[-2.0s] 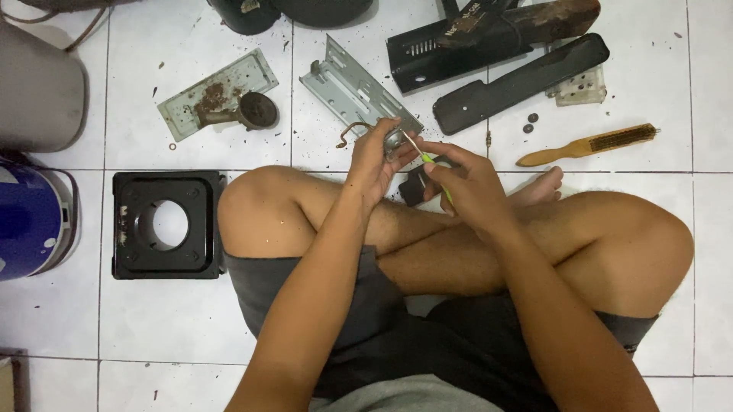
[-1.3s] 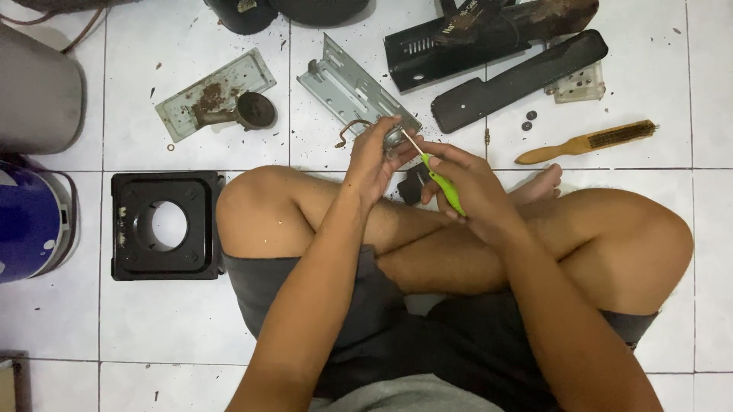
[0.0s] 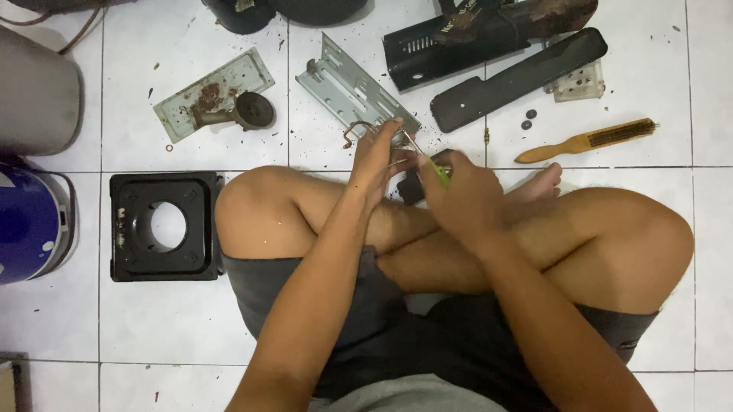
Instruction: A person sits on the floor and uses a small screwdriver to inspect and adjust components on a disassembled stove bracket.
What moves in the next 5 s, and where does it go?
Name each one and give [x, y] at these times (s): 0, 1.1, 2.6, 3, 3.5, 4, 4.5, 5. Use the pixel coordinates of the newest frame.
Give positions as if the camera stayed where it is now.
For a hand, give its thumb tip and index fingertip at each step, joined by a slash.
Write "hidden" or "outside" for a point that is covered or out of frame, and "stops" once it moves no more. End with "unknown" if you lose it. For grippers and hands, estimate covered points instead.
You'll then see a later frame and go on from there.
green-handled screwdriver: [431, 164] [429, 159] [433, 159] [425, 157] [425, 156] [427, 149] [441, 146] [442, 142]
left hand: [400, 119]/[401, 129] [402, 117]/[395, 129] [399, 118]/[395, 128] [401, 119]/[397, 130] [404, 119]/[398, 130] [421, 117]/[400, 128] [430, 113]/[392, 126] [415, 115]/[396, 127]
right hand: [423, 166]/[437, 166] [442, 157]/[441, 188] [434, 167]/[450, 172] [439, 165]/[441, 177] [435, 166]/[436, 168] [428, 150]/[428, 145] [423, 141]/[417, 145] [431, 140]/[429, 141]

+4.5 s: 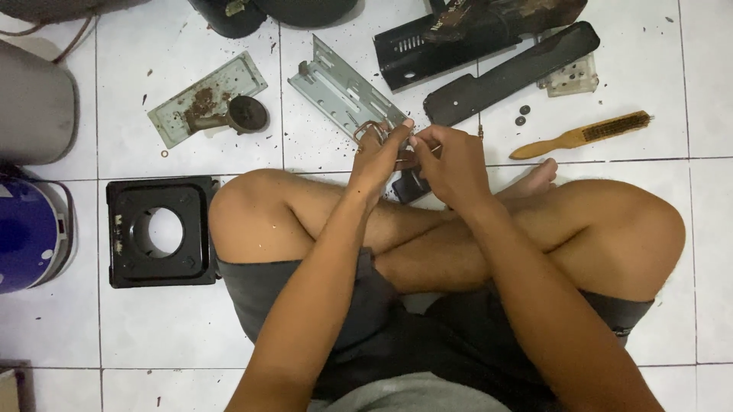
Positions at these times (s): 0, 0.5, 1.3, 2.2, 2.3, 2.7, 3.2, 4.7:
green-handled screwdriver: [434, 147] [435, 142] [630, 76] [642, 60] [639, 63] [635, 122] [475, 201] [419, 151]
metal gas valve with copper tube: [400, 142] [397, 140] [400, 135] [414, 147] [412, 148] [410, 144] [387, 136] [384, 139]
left hand: [423, 114]/[385, 127] [407, 116]/[390, 128] [410, 119]/[411, 128] [421, 133]/[414, 143] [417, 134]/[412, 143] [414, 122]/[412, 134] [382, 111]/[393, 123] [380, 106]/[387, 124]
right hand: [417, 141]/[411, 146] [424, 141]/[422, 141] [584, 50]/[592, 49] [615, 75]/[616, 72] [614, 77]/[614, 71] [661, 38]/[627, 57] [440, 157]/[435, 171] [423, 162]/[406, 135]

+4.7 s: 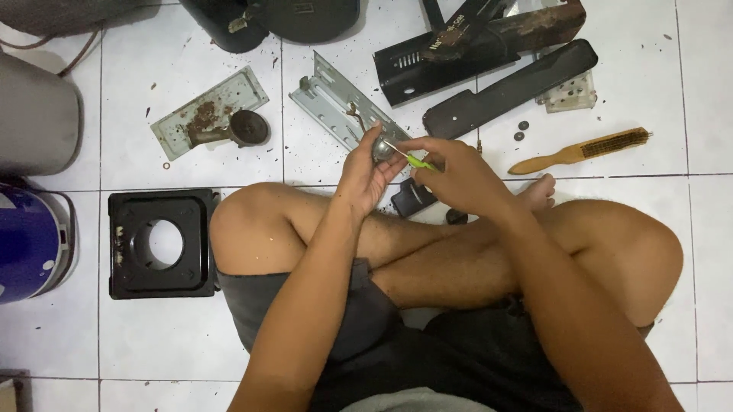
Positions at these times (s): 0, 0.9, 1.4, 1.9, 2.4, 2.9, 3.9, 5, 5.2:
left hand: [378, 118]/[386, 135] [379, 115]/[379, 134] [378, 118]/[384, 129] [376, 116]/[381, 130] [378, 118]/[382, 130] [381, 119]/[383, 130] [384, 121]/[387, 134] [390, 127]/[388, 139] [393, 126]/[390, 139]
right hand: [420, 173]/[404, 146] [423, 169]/[402, 141] [421, 162]/[406, 143] [414, 163]/[411, 146] [424, 163]/[413, 142] [419, 158]/[411, 146] [421, 165]/[410, 149] [430, 158]/[440, 165] [429, 164]/[438, 158]

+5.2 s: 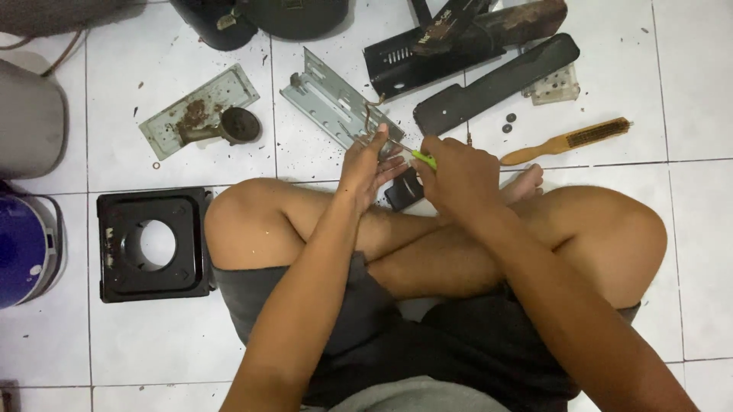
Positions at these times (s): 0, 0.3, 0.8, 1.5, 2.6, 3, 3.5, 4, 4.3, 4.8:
green-handled screwdriver: [420, 157] [416, 157] [419, 161] [441, 168] [431, 161] [426, 162] [423, 162] [424, 159] [417, 158] [427, 163]
right hand: [421, 161]/[430, 155] [418, 153]/[435, 170] [433, 156]/[436, 186] [435, 163]/[445, 181] [443, 156]/[446, 187] [421, 159]/[437, 177] [418, 171]/[436, 168] [421, 168]/[438, 167] [430, 156]/[436, 183] [421, 172]/[438, 171]

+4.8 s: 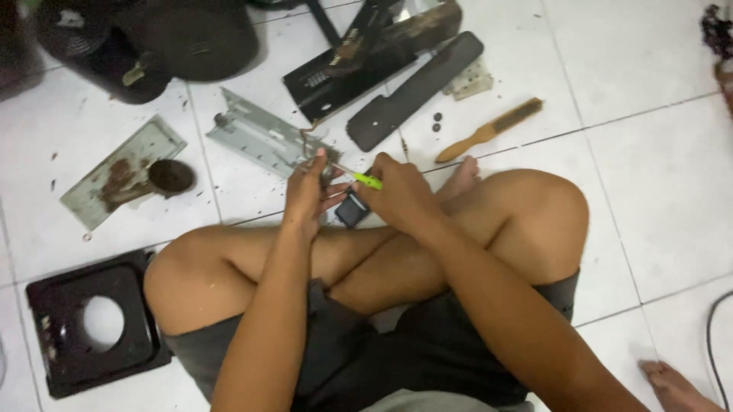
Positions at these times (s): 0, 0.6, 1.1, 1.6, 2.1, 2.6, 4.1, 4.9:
green-handled screwdriver: [362, 179] [374, 179] [383, 182] [379, 180] [386, 184] [378, 181] [358, 180] [354, 179]
metal gas valve with copper tube: [323, 171] [341, 170] [347, 170] [346, 170] [346, 169] [345, 169] [321, 166] [319, 166]
left hand: [319, 151]/[321, 163] [345, 149]/[344, 162] [353, 148]/[347, 161] [352, 147]/[344, 163] [350, 150]/[348, 164] [349, 148]/[345, 160] [316, 147]/[316, 158] [313, 146]/[317, 159]
right hand: [357, 188]/[375, 184] [391, 172]/[395, 201] [385, 178]/[400, 194] [391, 178]/[397, 189] [388, 185]/[397, 187] [393, 174]/[397, 196] [358, 188]/[377, 177] [357, 187]/[368, 182]

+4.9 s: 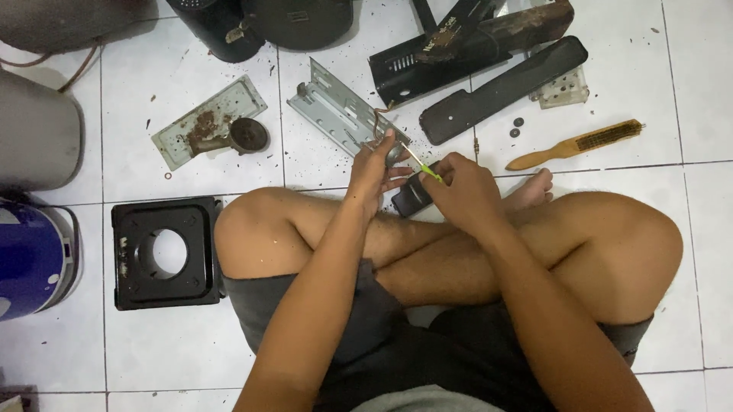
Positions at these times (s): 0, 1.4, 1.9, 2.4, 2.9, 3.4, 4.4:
green-handled screwdriver: [426, 169] [610, 77] [595, 101] [574, 134] [421, 149] [421, 165] [415, 165]
metal gas valve with copper tube: [391, 151] [409, 146] [410, 145] [398, 148] [395, 148] [384, 146] [380, 149]
left hand: [391, 130]/[388, 144] [411, 129]/[413, 141] [414, 128]/[416, 141] [398, 131]/[400, 138] [398, 128]/[390, 142] [377, 123]/[384, 140] [370, 115]/[379, 139]
right hand: [428, 177]/[439, 175] [601, 78]/[595, 82] [599, 74]/[595, 80] [520, 97]/[512, 111] [428, 154]/[422, 148] [422, 172]/[410, 152] [418, 169]/[399, 151]

